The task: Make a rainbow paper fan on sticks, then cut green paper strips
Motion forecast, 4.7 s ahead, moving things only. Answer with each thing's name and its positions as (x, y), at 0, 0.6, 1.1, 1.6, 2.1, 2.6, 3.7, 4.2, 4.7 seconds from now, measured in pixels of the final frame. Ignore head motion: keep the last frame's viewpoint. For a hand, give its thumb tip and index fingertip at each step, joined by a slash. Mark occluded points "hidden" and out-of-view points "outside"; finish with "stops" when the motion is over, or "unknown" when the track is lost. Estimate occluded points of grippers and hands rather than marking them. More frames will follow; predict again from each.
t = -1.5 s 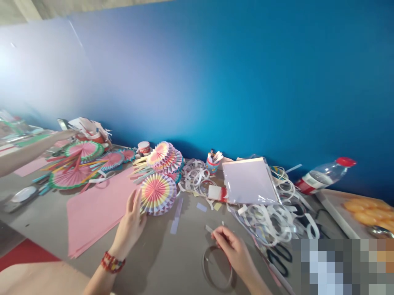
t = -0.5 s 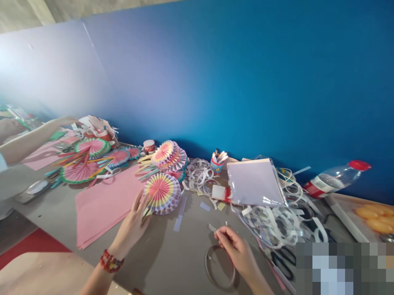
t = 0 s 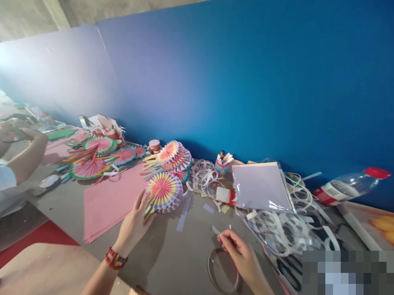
left hand: (151, 210)/(149, 192) (151, 209)/(149, 194) (152, 209)/(150, 194) (150, 209)/(150, 194) (149, 206)/(148, 193) (152, 210)/(152, 195) (145, 216)/(149, 201) (184, 234)/(191, 228) (178, 238)/(184, 237)
right hand: (221, 236)/(220, 242) (220, 235)/(221, 244) (220, 236)/(221, 245) (221, 235)/(221, 244) (221, 236)/(221, 245) (220, 238)/(221, 245) (218, 242)/(219, 245) (220, 243)/(219, 247) (219, 250)/(215, 249)

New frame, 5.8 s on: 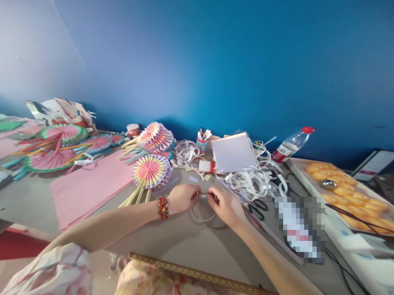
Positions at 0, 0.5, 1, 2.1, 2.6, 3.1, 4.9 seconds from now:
thin tape roll: (203, 207) (194, 198) (186, 178) (186, 184) stops
plastic-wrapped lavender paper pack: (234, 153) (234, 153) (234, 153) (262, 121) (248, 141) hidden (229, 164)
left hand: (199, 196)/(200, 198) (190, 187)/(196, 188) (183, 171)/(189, 173) (186, 168)/(186, 172) (155, 203)/(164, 195) (127, 193)/(131, 183) unknown
right hand: (211, 195)/(209, 197) (203, 189)/(203, 190) (218, 184)/(214, 180) (282, 130)/(287, 128) (269, 146)/(273, 142) unknown

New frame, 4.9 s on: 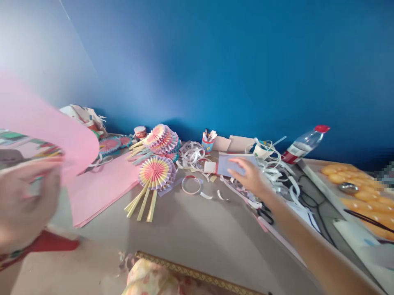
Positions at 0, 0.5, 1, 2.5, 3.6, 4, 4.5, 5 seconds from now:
pink paper sheet: hidden (253, 198) (357, 167) (272, 226) (212, 207) (211, 202) (211, 200) (211, 197)
right hand: (232, 168)/(231, 160) (256, 173)/(229, 169) outside (261, 229)/(253, 212) (235, 215)/(222, 202) (231, 210)/(220, 200) (230, 206)/(221, 198) (230, 205)/(221, 200)

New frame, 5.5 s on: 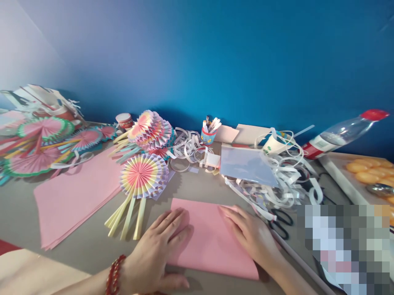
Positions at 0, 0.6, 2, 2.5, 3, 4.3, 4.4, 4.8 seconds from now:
left hand: (186, 287)/(193, 228) (185, 284)/(192, 226) (175, 242)/(191, 228) outside/(193, 228) outside/(195, 235) outside/(178, 270) outside/(174, 270) outside/(177, 268)
right hand: (235, 219)/(222, 209) (233, 219)/(221, 209) (239, 218)/(227, 211) (225, 231)/(226, 212) (222, 236)/(226, 213) (218, 253)/(226, 214) stops

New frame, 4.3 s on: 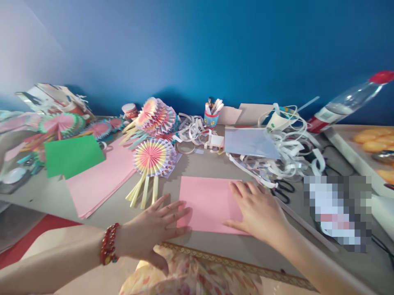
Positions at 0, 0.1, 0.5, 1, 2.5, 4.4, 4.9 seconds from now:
green paper sheets: (74, 156) (74, 156) (74, 156) (74, 156) (74, 156) (77, 138) (219, 197)
white tape backing strip: hidden hidden hidden hidden hidden (73, 134) (200, 193)
left hand: (166, 274)/(191, 228) (163, 276)/(188, 228) (174, 260)/(190, 225) (181, 274)/(208, 229) (171, 275)/(185, 227) (75, 122)/(66, 115) (218, 173)/(219, 163)
right hand: (225, 216)/(231, 186) (226, 216)/(231, 186) (224, 216)/(231, 186) (216, 233)/(216, 206) (267, 257)/(251, 235) (266, 237)/(254, 223) (273, 213)/(243, 187)

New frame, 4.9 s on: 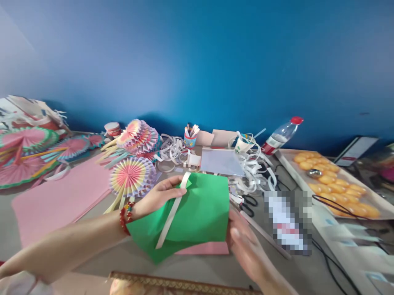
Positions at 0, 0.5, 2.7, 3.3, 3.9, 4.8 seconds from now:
green paper sheets: (191, 213) (193, 228) (217, 160) stops
white tape backing strip: (173, 210) (171, 223) hidden hidden hidden hidden
left hand: (189, 190)/(192, 181) (180, 192)/(184, 189) unknown
right hand: (233, 224)/(213, 202) (215, 217)/(209, 212) (226, 197)/(229, 210) (218, 206)/(218, 216) (208, 199)/(204, 205) (212, 210)/(209, 214)

